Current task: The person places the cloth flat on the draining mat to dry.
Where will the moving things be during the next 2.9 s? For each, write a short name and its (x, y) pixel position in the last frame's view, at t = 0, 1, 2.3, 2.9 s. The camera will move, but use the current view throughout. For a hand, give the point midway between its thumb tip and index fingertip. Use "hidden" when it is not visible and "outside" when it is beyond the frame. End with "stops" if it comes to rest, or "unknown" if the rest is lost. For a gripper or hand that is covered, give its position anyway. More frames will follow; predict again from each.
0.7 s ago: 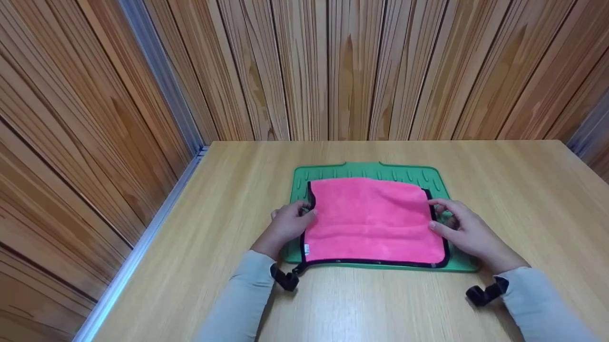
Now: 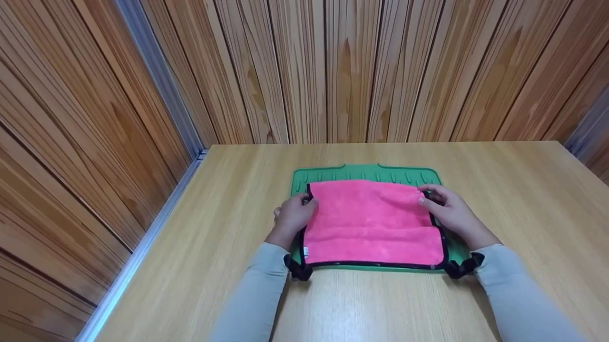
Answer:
left hand: (319, 199) (316, 193) (319, 183) (323, 173)
right hand: (422, 193) (426, 178) (419, 173) (414, 168)

